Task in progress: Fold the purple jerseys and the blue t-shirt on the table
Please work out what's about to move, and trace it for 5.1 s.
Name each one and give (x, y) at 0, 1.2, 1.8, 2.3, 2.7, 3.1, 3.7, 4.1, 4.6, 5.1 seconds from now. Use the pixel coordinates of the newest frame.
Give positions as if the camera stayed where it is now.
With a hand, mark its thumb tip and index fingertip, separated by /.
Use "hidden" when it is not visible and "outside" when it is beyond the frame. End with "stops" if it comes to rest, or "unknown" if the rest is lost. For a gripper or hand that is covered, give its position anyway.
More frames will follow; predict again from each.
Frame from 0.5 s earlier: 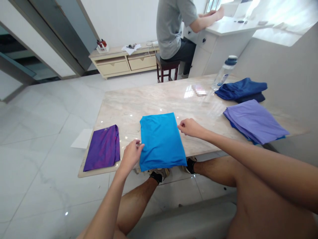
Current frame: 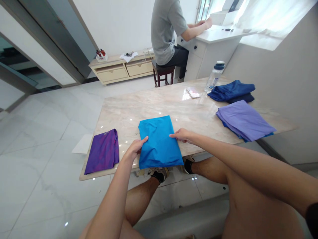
bright blue t-shirt: (159, 142) (151, 132) (145, 130) (149, 132) (140, 164) (139, 164) (148, 151) (152, 146) (152, 142) (152, 145)
left hand: (152, 136)/(148, 143) (127, 134)/(118, 130) (123, 135)/(119, 130) (122, 138)/(122, 137) (128, 141)/(126, 143) (135, 144)/(136, 144) (126, 140)/(125, 139) (144, 159)/(142, 151) (142, 158)/(144, 156) (143, 160)/(143, 160)
right hand: (168, 136)/(177, 137) (173, 116)/(179, 120) (168, 114)/(171, 117) (169, 116)/(175, 117) (168, 120)/(176, 122) (155, 149)/(157, 145) (159, 138)/(161, 137) (168, 151)/(166, 144) (172, 145)/(171, 146) (171, 148)/(169, 146)

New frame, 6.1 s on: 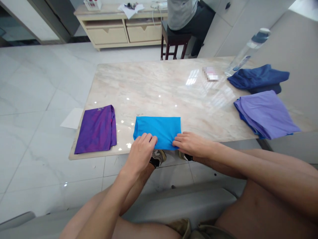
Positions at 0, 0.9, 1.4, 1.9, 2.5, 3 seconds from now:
left hand: (149, 143)/(153, 145) (139, 139)/(135, 141) (160, 140)/(158, 125) (158, 137)/(159, 125) (140, 128)/(134, 127) (154, 128)/(144, 129)
right hand: (177, 148)/(176, 147) (173, 148)/(176, 149) (172, 155)/(176, 153) (172, 149)/(178, 149) (179, 120)/(181, 119) (202, 96)/(198, 100)

